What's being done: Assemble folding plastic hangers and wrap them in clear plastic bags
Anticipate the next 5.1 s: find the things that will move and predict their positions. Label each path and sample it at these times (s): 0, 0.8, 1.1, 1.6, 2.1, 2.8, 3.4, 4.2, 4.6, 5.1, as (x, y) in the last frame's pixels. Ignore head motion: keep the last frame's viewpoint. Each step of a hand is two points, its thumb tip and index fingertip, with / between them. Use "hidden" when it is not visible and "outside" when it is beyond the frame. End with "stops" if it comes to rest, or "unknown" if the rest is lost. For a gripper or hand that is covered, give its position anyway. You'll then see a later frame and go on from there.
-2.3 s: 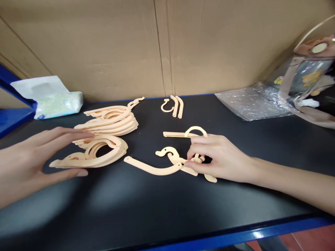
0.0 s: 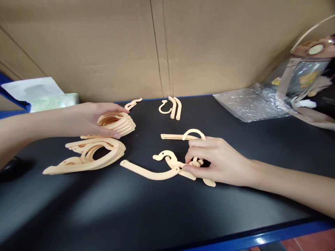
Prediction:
peach plastic hanger hook: (195, 130) (197, 127) (197, 127) (200, 123) (210, 113) (211, 111) (204, 115) (191, 129) (192, 132) (198, 133)
curved peach hanger arm: (149, 175) (149, 175) (149, 175) (149, 175) (158, 180) (172, 196) (172, 174) (177, 172) (180, 172) (174, 174)
notched peach hanger end piece: (170, 155) (170, 155) (170, 155) (176, 160) stops
left hand: (121, 131)/(123, 114) (126, 129)/(130, 112) (158, 140)/(162, 123) (168, 157)/(173, 157) (185, 180)/(188, 153) (157, 171)/(166, 178) (169, 174)/(168, 183) (179, 174)/(173, 179) (179, 177)/(176, 180) (183, 176)/(177, 174)
right hand: (183, 165)/(192, 168) (185, 162)/(191, 165) (184, 161)/(190, 163) (185, 156)/(192, 159) (191, 136)/(191, 141) (192, 135)/(191, 133) (187, 150)/(188, 146) (183, 176)/(187, 165) (183, 182)/(186, 171) (187, 177)/(188, 173)

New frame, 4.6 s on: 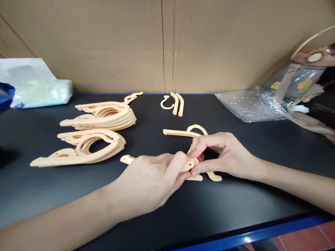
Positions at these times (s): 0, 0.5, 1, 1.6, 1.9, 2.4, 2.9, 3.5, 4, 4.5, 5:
peach plastic hanger hook: (199, 127) (205, 128) (178, 101) (166, 104) (167, 110) (171, 114) (177, 117) (179, 123) (181, 125) (183, 130) (189, 132)
curved peach hanger arm: (185, 167) (180, 169) (158, 143) (163, 146) (154, 164) (155, 167) (158, 176) (162, 181) (162, 180) (163, 185) (161, 178)
curved peach hanger arm: (185, 133) (185, 133) (188, 133) (195, 121) (203, 124) (204, 142) (193, 155) (196, 162) (195, 162) (195, 163) (194, 168)
left hand: (185, 171)/(180, 175) (190, 171)/(182, 169) (168, 144)/(168, 135) (174, 146)/(173, 141) (171, 142)/(173, 142) (178, 146)/(185, 146) (183, 153)/(195, 153) (186, 162)/(200, 159) (187, 156)/(197, 169) (190, 164)/(195, 168) (190, 170)/(193, 177)
right hand: (189, 176)/(192, 166) (192, 172)/(193, 169) (201, 138)/(204, 130) (207, 114)/(210, 120) (212, 108)/(212, 115) (202, 140)/(205, 154) (195, 159)/(198, 160) (193, 166)/(198, 164) (191, 168)/(201, 163) (191, 166)/(204, 162) (190, 169)/(203, 166)

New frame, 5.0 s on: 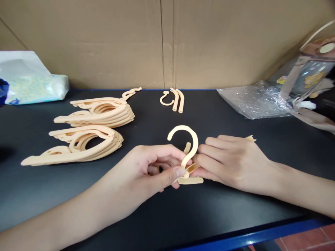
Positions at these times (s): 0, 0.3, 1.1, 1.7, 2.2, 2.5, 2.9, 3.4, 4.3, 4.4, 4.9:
peach plastic hanger hook: (189, 130) (188, 128) (181, 123) (192, 125) (190, 124) (187, 128) (188, 118) (197, 90) (244, 93) stops
curved peach hanger arm: (159, 179) (157, 175) (106, 170) (110, 166) (152, 167) (153, 167) (158, 162) (179, 138) (192, 136) stops
curved peach hanger arm: (194, 167) (194, 168) (190, 162) (192, 163) (191, 162) (191, 162) (195, 153) (210, 119) (264, 140) (264, 140) (264, 143)
notched peach hanger end piece: (187, 148) (187, 148) (187, 148) (187, 148) (187, 148) (187, 148) (187, 148) (187, 148) (173, 155) (173, 153) (169, 150)
notched peach hanger end piece: (195, 181) (195, 181) (195, 181) (195, 181) (195, 181) (195, 181) (195, 181) (195, 181) (195, 181) (190, 171) (187, 171)
left hand: (189, 170)/(192, 177) (188, 169)/(188, 177) (184, 158)/(184, 166) (185, 161)/(192, 168) (182, 160)/(183, 170) (181, 160)/(180, 170) (184, 155)/(189, 158) (174, 148)/(185, 133) (177, 156)/(172, 133) (174, 153)/(173, 143) (166, 150)/(173, 149)
right hand: (190, 169)/(204, 165) (191, 171)/(204, 166) (187, 168)/(202, 166) (188, 169)/(200, 162) (187, 168)/(201, 162) (187, 167)/(204, 165) (189, 159)/(197, 158) (206, 116)/(209, 124) (197, 138)/(192, 131) (198, 138)/(192, 130) (197, 139)/(192, 134)

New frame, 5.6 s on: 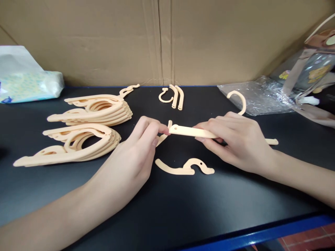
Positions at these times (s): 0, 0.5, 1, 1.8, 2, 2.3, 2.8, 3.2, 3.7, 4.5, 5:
peach plastic hanger hook: (241, 96) (235, 101) (233, 102) (232, 102) (228, 103) (227, 102) (229, 99) (231, 96) (225, 99) (217, 110) (210, 118)
curved peach hanger arm: (196, 132) (198, 131) (198, 132) (196, 138) (193, 144) (193, 148) (191, 152) (191, 155) (190, 158) (191, 164) (195, 165)
curved peach hanger arm: (270, 142) (270, 141) (270, 140) (268, 140) (265, 140) (263, 139) (262, 141) (261, 140) (260, 141) (256, 141) (252, 140)
notched peach hanger end piece: (162, 138) (160, 135) (150, 128) (155, 145) (158, 148) (161, 153) (164, 156) (166, 162) hidden hidden (100, 179)
left hand: (157, 139)/(169, 138) (164, 139)/(167, 132) (158, 135)/(164, 120) (172, 144)/(151, 160) (174, 148)/(153, 161) (175, 153)/(157, 165) (177, 158)/(161, 168) (177, 162)/(161, 171) (179, 166)/(161, 174) (177, 171)/(175, 162) (178, 174)/(178, 167)
right hand: (201, 134)/(197, 133) (201, 135)/(198, 135) (198, 138)/(198, 136) (196, 143)/(195, 141) (194, 148)/(193, 145) (194, 152)/(192, 149) (194, 155)/(193, 151) (195, 160)/(195, 153) (194, 161)/(198, 157) (195, 166)/(207, 167) (194, 167)/(207, 169)

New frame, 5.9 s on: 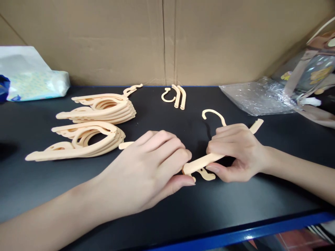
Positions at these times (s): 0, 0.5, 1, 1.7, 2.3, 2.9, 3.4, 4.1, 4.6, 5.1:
peach plastic hanger hook: (216, 113) (210, 121) (203, 122) (190, 117) (188, 135) (179, 136) (175, 142) hidden hidden hidden
curved peach hanger arm: (205, 161) (200, 157) (196, 158) (192, 146) (180, 158) (163, 128) (161, 126) (161, 126) stops
curved peach hanger arm: (255, 128) (249, 124) (240, 121) (207, 131) (211, 155) (180, 160) (182, 154) (177, 141) (186, 137) (186, 137)
notched peach hanger end piece: (128, 146) (180, 136) (178, 131) (172, 131) (168, 131) (171, 126) (169, 126) (169, 128) stops
notched peach hanger end piece: (199, 172) (199, 172) (199, 172) (199, 172) (199, 172) (199, 172) (194, 158) (200, 141) (203, 137) (192, 133)
left hand: (191, 175)/(183, 165) (162, 154)/(182, 157) (177, 164)/(177, 161) (174, 160)/(191, 153) (156, 150)/(185, 149) (175, 149)/(179, 138) (165, 144)/(176, 139) (156, 143)/(169, 138) (180, 160)/(192, 149) (182, 155)/(176, 157)
right hand: (204, 163)/(216, 164) (199, 161)/(209, 160) (196, 164)/(206, 158) (195, 144)/(194, 134) (196, 147)/(193, 140) (194, 182)/(187, 158) (197, 152)/(187, 141) (205, 130)/(190, 127) (209, 132)/(198, 129) (209, 133)/(196, 129)

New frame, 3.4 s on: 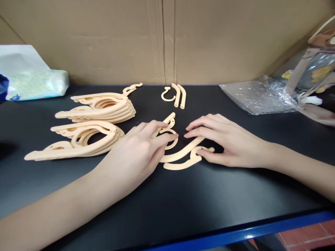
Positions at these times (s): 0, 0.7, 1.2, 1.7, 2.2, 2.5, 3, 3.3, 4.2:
peach plastic hanger hook: (174, 142) hidden hidden hidden hidden hidden hidden (167, 135) hidden
curved peach hanger arm: (182, 153) (176, 140) (186, 136) (186, 136) (186, 136) (186, 136) (186, 136) (186, 136) hidden
notched peach hanger end piece: (194, 158) (200, 140) (202, 136) (190, 132) (189, 137) (194, 139) (195, 135) (196, 136) (191, 145)
left hand: (165, 143)/(176, 138) (156, 142)/(169, 137) (179, 159)/(192, 149) (182, 154)/(176, 156) (173, 141)/(170, 138) (172, 144)/(170, 148) (174, 147)/(176, 147) (186, 170)/(193, 166) (175, 152)/(184, 146)
right hand: (197, 151)/(187, 140) (205, 129)/(190, 126) (209, 131)/(198, 128) (209, 132)/(196, 128) (208, 136)/(194, 134) (206, 135)/(193, 136) (205, 130)/(202, 131) (204, 129)/(202, 131) (199, 142)/(202, 148)

